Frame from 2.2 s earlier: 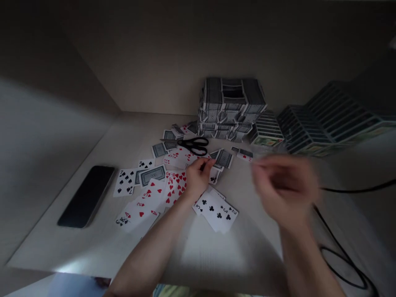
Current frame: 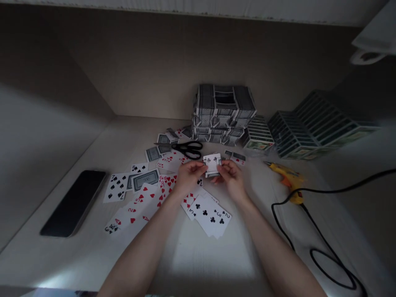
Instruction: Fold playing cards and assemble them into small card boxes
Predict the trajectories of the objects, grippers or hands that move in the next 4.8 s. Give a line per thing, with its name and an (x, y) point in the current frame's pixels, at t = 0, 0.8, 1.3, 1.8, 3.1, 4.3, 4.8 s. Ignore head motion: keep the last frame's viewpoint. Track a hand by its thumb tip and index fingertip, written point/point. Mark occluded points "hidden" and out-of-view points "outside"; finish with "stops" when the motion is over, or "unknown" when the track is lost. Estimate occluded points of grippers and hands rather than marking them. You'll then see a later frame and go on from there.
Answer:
folded playing card (outer box piece): (212, 168) (211, 173) (211, 175) (207, 176) (208, 180) (206, 180) (205, 182)
folded playing card (inner box piece): (212, 162) (210, 168) (211, 170) (207, 170) (207, 175) (205, 176) hidden
left hand: (209, 167)/(206, 168) (208, 169)/(202, 170) (207, 168)/(206, 169) (201, 165)/(204, 164) (204, 167)/(202, 171) (206, 165)/(206, 167) (210, 165)/(206, 172)
right hand: (218, 167)/(221, 167) (217, 168)/(220, 171) (218, 167)/(218, 170) (214, 168)/(216, 168) (214, 174)/(213, 172) (211, 172)/(204, 176) (207, 174)/(201, 178)

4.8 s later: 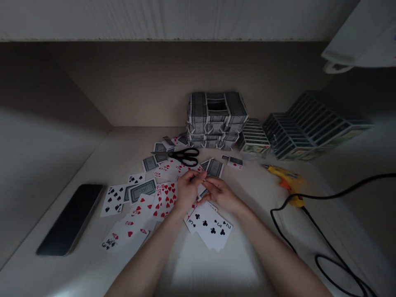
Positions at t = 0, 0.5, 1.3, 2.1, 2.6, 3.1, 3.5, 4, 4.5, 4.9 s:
folded playing card (outer box piece): (202, 191) (201, 192) hidden (201, 187) (204, 181) (207, 177) (207, 177) (208, 181) (212, 182) (215, 180)
folded playing card (inner box piece): hidden hidden hidden hidden (204, 177) (206, 175) (207, 175) (206, 177) (209, 179) (199, 168)
left hand: (206, 173)/(203, 180) (205, 172)/(202, 181) (205, 178)/(203, 183) (201, 171)/(197, 180) (199, 169)/(199, 174) (203, 175)/(201, 167) (200, 175)/(203, 164) (201, 172)/(202, 168) (204, 175)/(210, 170) (192, 169)/(191, 166)
right hand: (203, 183)/(198, 187) (203, 184)/(196, 187) (205, 183)/(201, 185) (204, 185)/(198, 183) (205, 179)/(208, 178) (211, 175)/(212, 170) (213, 175)/(213, 170) (213, 176)/(210, 175) (215, 174)/(209, 174) (218, 171)/(209, 175)

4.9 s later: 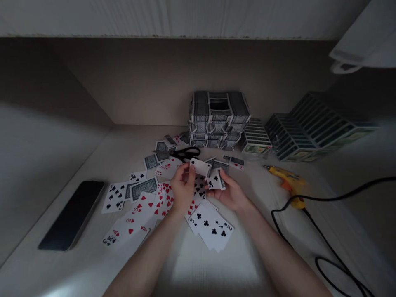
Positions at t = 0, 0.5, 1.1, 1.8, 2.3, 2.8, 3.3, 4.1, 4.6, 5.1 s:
folded playing card (outer box piece): (216, 180) (226, 171) (218, 176) (216, 177) (214, 178) (213, 178) (218, 178) (220, 174) (217, 174) (217, 176)
folded playing card (inner box piece): (200, 167) (208, 169) (211, 178) (210, 178) (210, 178) (210, 178) hidden hidden hidden hidden
left hand: (193, 168)/(193, 165) (210, 178)/(207, 173) (221, 192)/(213, 187) (209, 188)/(210, 186) (208, 187)/(210, 184) (208, 187)/(213, 180) (209, 189)/(217, 180) (204, 172)/(197, 168) (203, 171)/(199, 167) (210, 177)/(211, 171)
right hand: (220, 170)/(210, 174) (231, 163)/(224, 164) (219, 170)/(220, 166) (219, 170)/(219, 168) (213, 174)/(216, 167) (214, 178)/(216, 170) (213, 181)/(216, 171) (216, 176)/(218, 167) (207, 185)/(214, 167) (204, 189)/(217, 163)

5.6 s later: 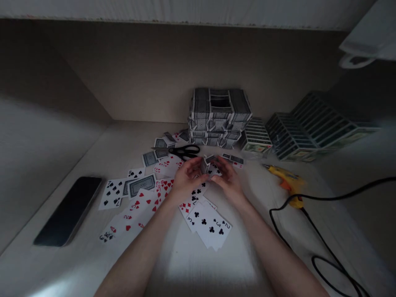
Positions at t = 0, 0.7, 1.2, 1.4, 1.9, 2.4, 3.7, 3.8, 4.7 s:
folded playing card (outer box piece): (212, 167) (207, 169) (208, 172) (208, 172) (208, 173) (206, 172) (203, 178) (203, 180) (209, 179)
left hand: (209, 177)/(202, 160) (205, 179)/(206, 161) (204, 179)/(208, 161) (204, 180)/(209, 162) (204, 181)/(211, 163) (211, 180)/(209, 162) (205, 171)/(204, 162) (203, 169)/(203, 170) (207, 175)/(208, 178)
right hand: (212, 176)/(218, 157) (214, 169)/(212, 164) (214, 168)/(207, 170) (213, 168)/(208, 175) (214, 169)/(211, 179) (212, 172)/(207, 173) (207, 173)/(204, 174) (206, 174)/(204, 176) (214, 170)/(210, 177)

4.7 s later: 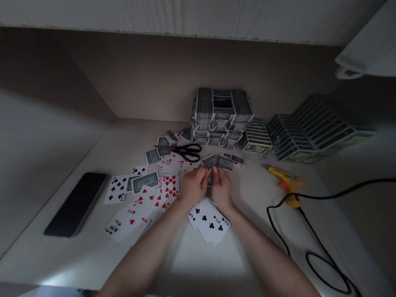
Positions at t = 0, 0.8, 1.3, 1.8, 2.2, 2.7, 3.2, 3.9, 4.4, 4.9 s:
folded playing card (outer box piece): (210, 177) (208, 178) (210, 177) (207, 177) (225, 163) stops
three of clubs card: (208, 221) (208, 221) (208, 221) (208, 221) (208, 221) (208, 221) (208, 221) (210, 199) (209, 171) (207, 171)
seven of clubs card: hidden hidden hidden (201, 191) (201, 191) (201, 191) (202, 187) (206, 185) (213, 183) (208, 179)
left hand: (208, 174)/(209, 176) (203, 169)/(201, 172) (204, 169)/(203, 182) (201, 164)/(200, 183) (190, 164)/(189, 180) (186, 161)/(186, 176) (198, 225)/(204, 201) (204, 199)/(202, 195) (205, 175)/(198, 178) (205, 171)/(200, 171)
right hand: (215, 169)/(211, 176) (212, 173)/(208, 173) (214, 167)/(213, 179) (214, 167)/(211, 178) (220, 165)/(223, 156) (195, 201)/(196, 178) (201, 186)/(205, 177) (202, 180)/(209, 181) (224, 163)/(217, 168) (210, 170)/(211, 167)

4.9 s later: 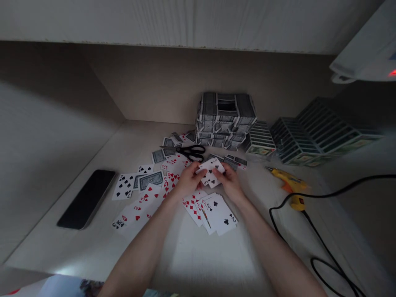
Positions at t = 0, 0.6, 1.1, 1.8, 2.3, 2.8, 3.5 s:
seven of clubs card: (212, 176) (217, 169) (218, 168) stops
left hand: (209, 171)/(204, 171) (204, 168)/(203, 165) (204, 167)/(203, 166) (205, 165)/(202, 166) (204, 166)/(205, 164) stops

